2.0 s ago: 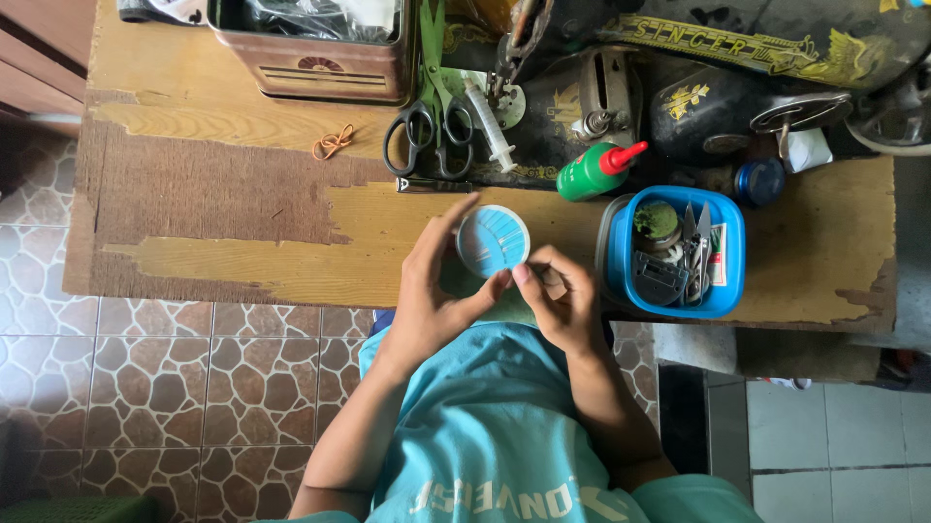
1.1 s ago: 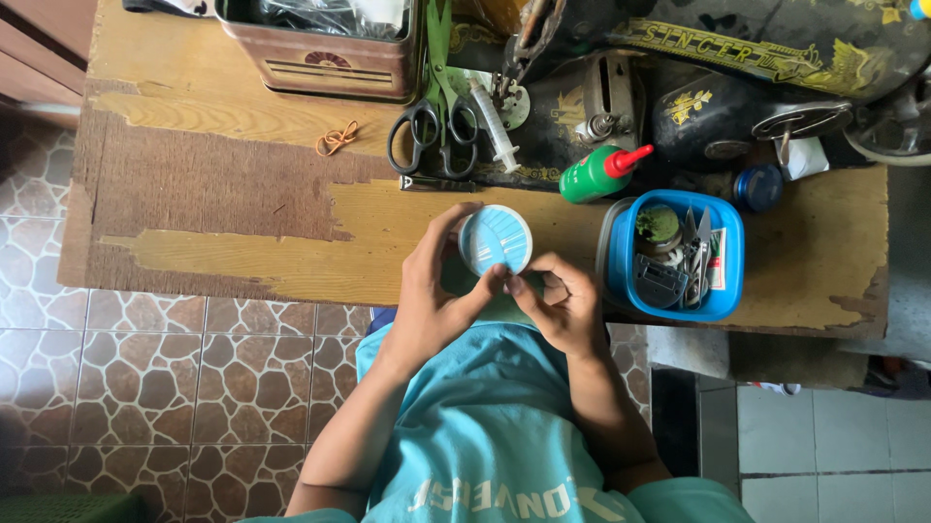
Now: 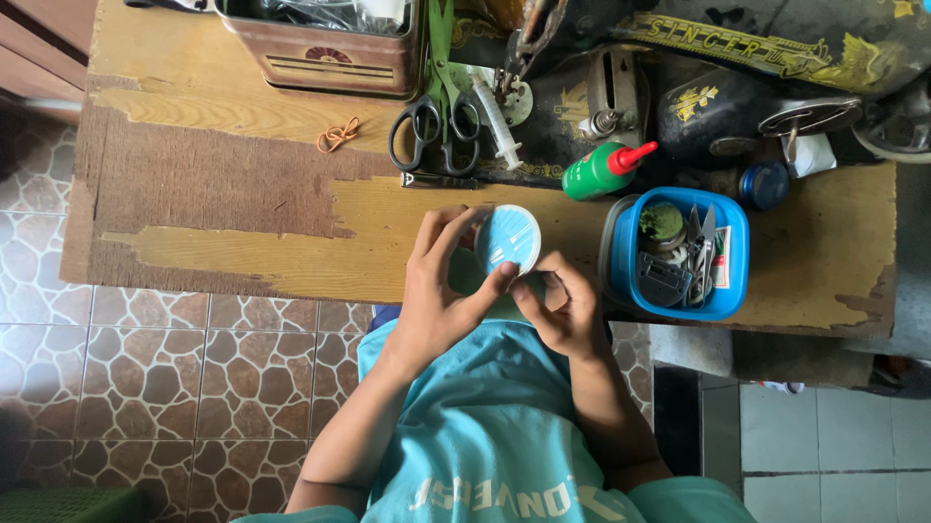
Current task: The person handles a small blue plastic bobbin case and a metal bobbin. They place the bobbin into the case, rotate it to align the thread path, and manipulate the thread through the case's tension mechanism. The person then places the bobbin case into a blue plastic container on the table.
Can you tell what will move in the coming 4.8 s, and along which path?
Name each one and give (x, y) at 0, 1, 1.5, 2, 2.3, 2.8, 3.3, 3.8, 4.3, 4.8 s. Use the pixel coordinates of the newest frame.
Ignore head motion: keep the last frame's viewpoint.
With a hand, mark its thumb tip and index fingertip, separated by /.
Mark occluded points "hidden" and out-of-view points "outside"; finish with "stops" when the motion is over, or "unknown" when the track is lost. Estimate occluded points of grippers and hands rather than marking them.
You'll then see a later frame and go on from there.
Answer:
left hand: (514, 269)/(489, 210) (515, 277)/(492, 214) (518, 277)/(489, 213) (520, 278)/(488, 216) (518, 277)/(490, 215) (518, 276)/(488, 212) (513, 277)/(489, 213) (506, 265)/(489, 215) (522, 291)/(490, 216) (515, 275)/(471, 186)
right hand: (519, 285)/(520, 275) (530, 280)/(525, 276) (529, 278)/(529, 278) (534, 281)/(527, 277) (534, 280)/(527, 276) (530, 279)/(527, 278) (523, 291)/(519, 273) (517, 287)/(540, 223) stops

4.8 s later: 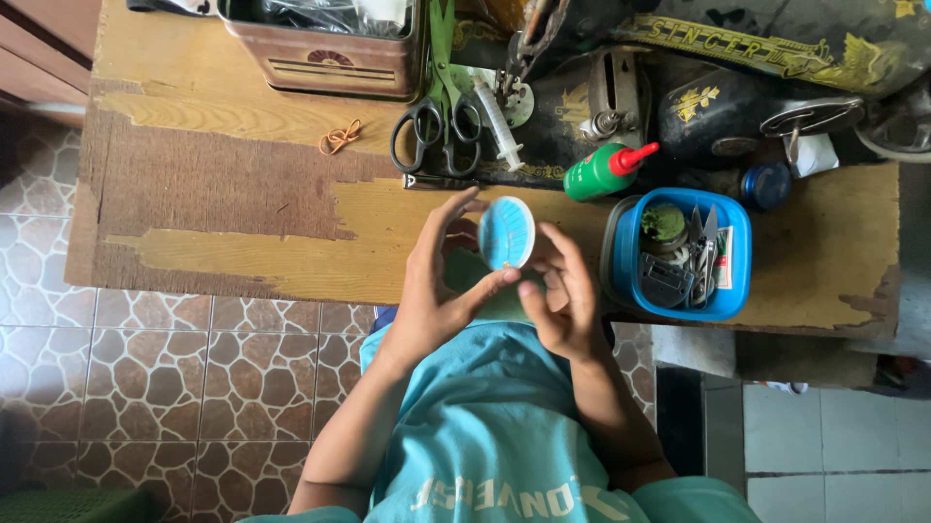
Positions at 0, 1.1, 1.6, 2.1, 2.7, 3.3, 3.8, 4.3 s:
round blue and white needle case: (506, 234) (528, 224) (523, 230) stops
left hand: (517, 278)/(474, 190) (500, 261)/(487, 216) (508, 270)/(491, 208) (515, 281)/(495, 209) (518, 279)/(492, 207) (514, 280)/(486, 204) (514, 277)/(476, 189) (522, 289)/(497, 209)
right hand: (524, 285)/(544, 225) (530, 264)/(553, 223) (526, 271)/(541, 241) (540, 270)/(535, 255) (531, 274)/(524, 255) (536, 270)/(568, 211) (531, 266)/(555, 202) (556, 259)/(575, 214)

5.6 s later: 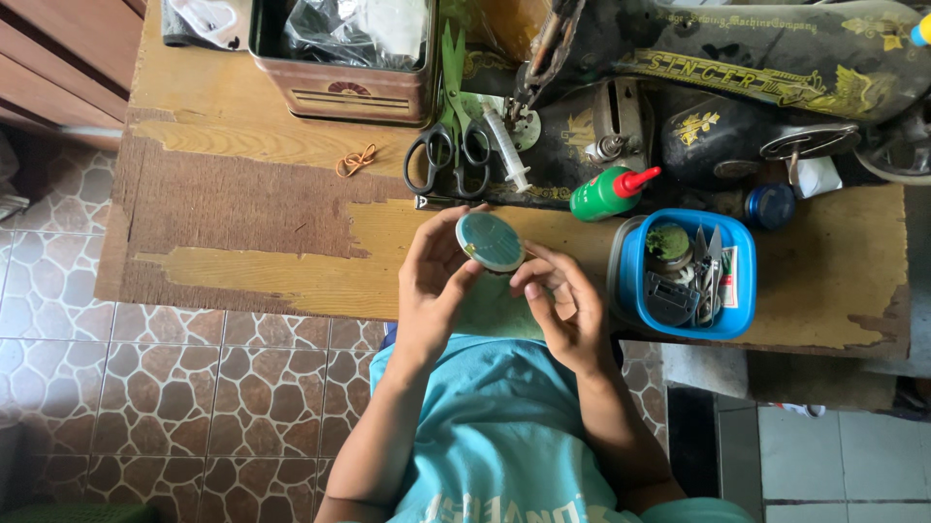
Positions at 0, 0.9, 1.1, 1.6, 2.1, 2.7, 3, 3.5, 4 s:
round blue and white needle case: (490, 241) (512, 262) (516, 258) (524, 251) (524, 252) (522, 252) (512, 250) (537, 238) (563, 236)
left hand: (480, 265)/(466, 212) (509, 282)/(487, 236) (508, 275)/(490, 232) (520, 285)/(497, 222) (530, 299)/(497, 221) (529, 294)/(492, 224) (523, 282)/(484, 223) (525, 281)/(502, 231) (553, 286)/(531, 221)
right hand: (530, 286)/(530, 243) (529, 285)/(536, 258) (535, 281)/(539, 258) (539, 282)/(539, 270) (537, 290)/(539, 264) (541, 281)/(559, 225) (534, 279)/(549, 232) (541, 276)/(546, 269) (561, 275)/(561, 256)

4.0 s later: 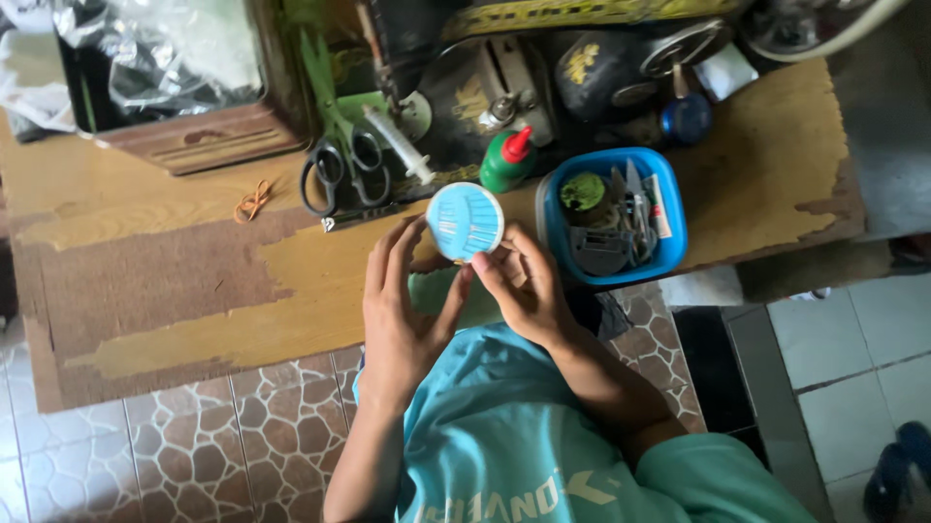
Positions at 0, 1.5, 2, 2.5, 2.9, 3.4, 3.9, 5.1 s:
round blue and white needle case: (465, 222) (444, 244) (437, 237) (415, 222) (431, 226) (428, 229) (438, 228) (419, 234)
left hand: (467, 277)/(422, 219) (461, 281)/(417, 217) (454, 275)/(406, 204) (429, 262)/(378, 195) (442, 264)/(393, 196) (447, 267)/(395, 196) (446, 273)/(399, 207) (445, 265)/(385, 206)
right hand: (479, 260)/(474, 241) (480, 264)/(473, 223) (474, 266)/(472, 204) (468, 268)/(451, 239) (473, 262)/(469, 223) (471, 266)/(477, 204) (470, 267)/(476, 198) (470, 270)/(468, 225)

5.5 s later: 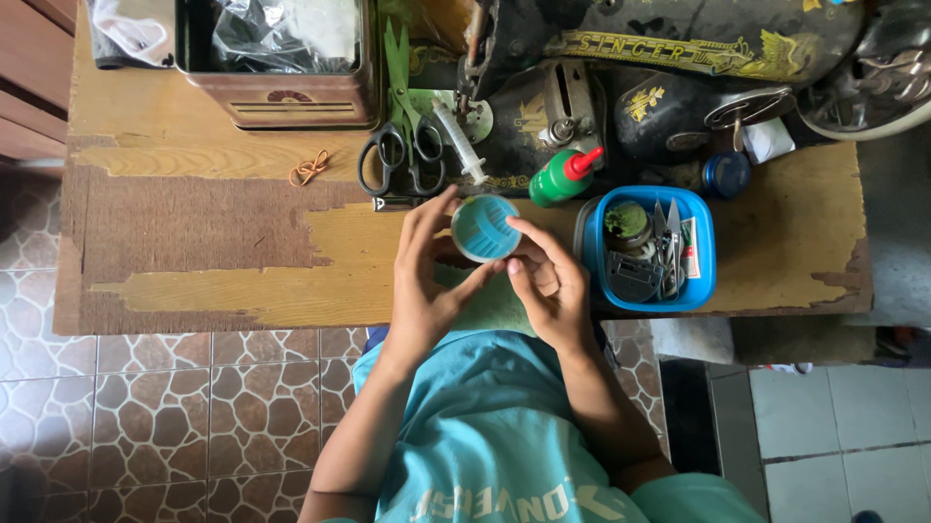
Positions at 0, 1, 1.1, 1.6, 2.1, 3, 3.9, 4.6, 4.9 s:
round blue and white needle case: (486, 228) (441, 243) (440, 240) (439, 242) (447, 240) (478, 233) hidden (482, 233) (482, 233)
green bottle with red nozzle: (563, 176) (563, 176) (563, 176) (563, 176) (563, 176) (563, 176) (561, 148) (541, 135) (539, 146)
left hand: (497, 267)/(455, 191) (429, 265)/(397, 233) (428, 262)/(402, 235) (429, 261)/(408, 243) (430, 267)/(415, 245) (475, 275)/(467, 244) (563, 186)/(549, 133) (540, 164)/(524, 109) (534, 167)/(524, 110)
right hand: (511, 263)/(512, 218) (457, 275)/(455, 253) (456, 273)/(452, 250) (450, 278)/(452, 220) (452, 275)/(465, 216) (483, 270)/(501, 207) (576, 183)/(591, 129) (570, 155)/(571, 118) (586, 180)/(587, 134)

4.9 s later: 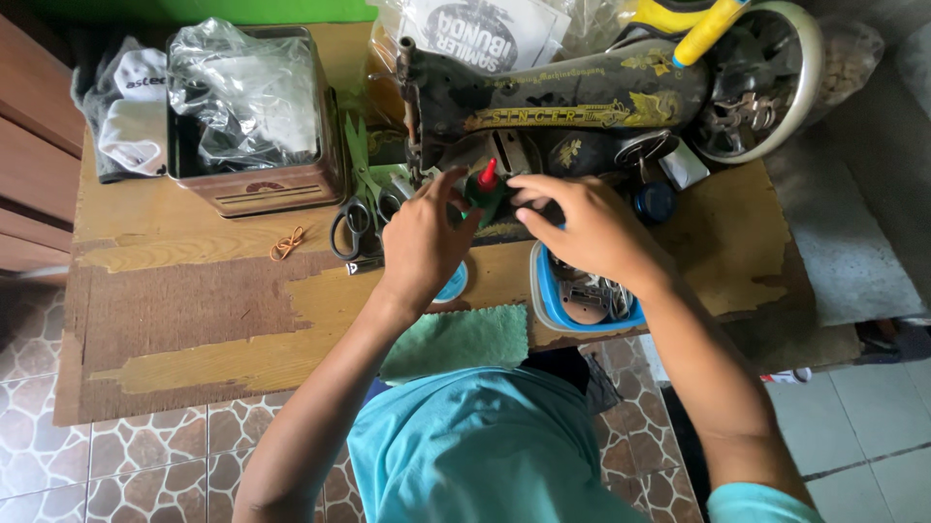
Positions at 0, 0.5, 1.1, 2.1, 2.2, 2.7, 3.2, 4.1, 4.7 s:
shiny round metal disc: (569, 252) (569, 252) (569, 252) (568, 246) (568, 247) (570, 249) (569, 267) (448, 286) (440, 304)
left hand: (478, 212)/(462, 167) (565, 278)/(559, 243) (565, 271)/(555, 238) (556, 290)/(546, 257) (556, 293)/(549, 260) (558, 295)/(549, 260) (491, 297)/(488, 279) (436, 318)/(418, 277) (441, 320)/(422, 287)
right hand: (519, 216)/(514, 180) (611, 267)/(621, 238) (581, 270)/(597, 232) (562, 273)/(581, 236) (563, 270)/(581, 233) (566, 274)/(580, 234) (562, 292)/(587, 243) (460, 300)/(446, 271) (442, 329)/(433, 291)

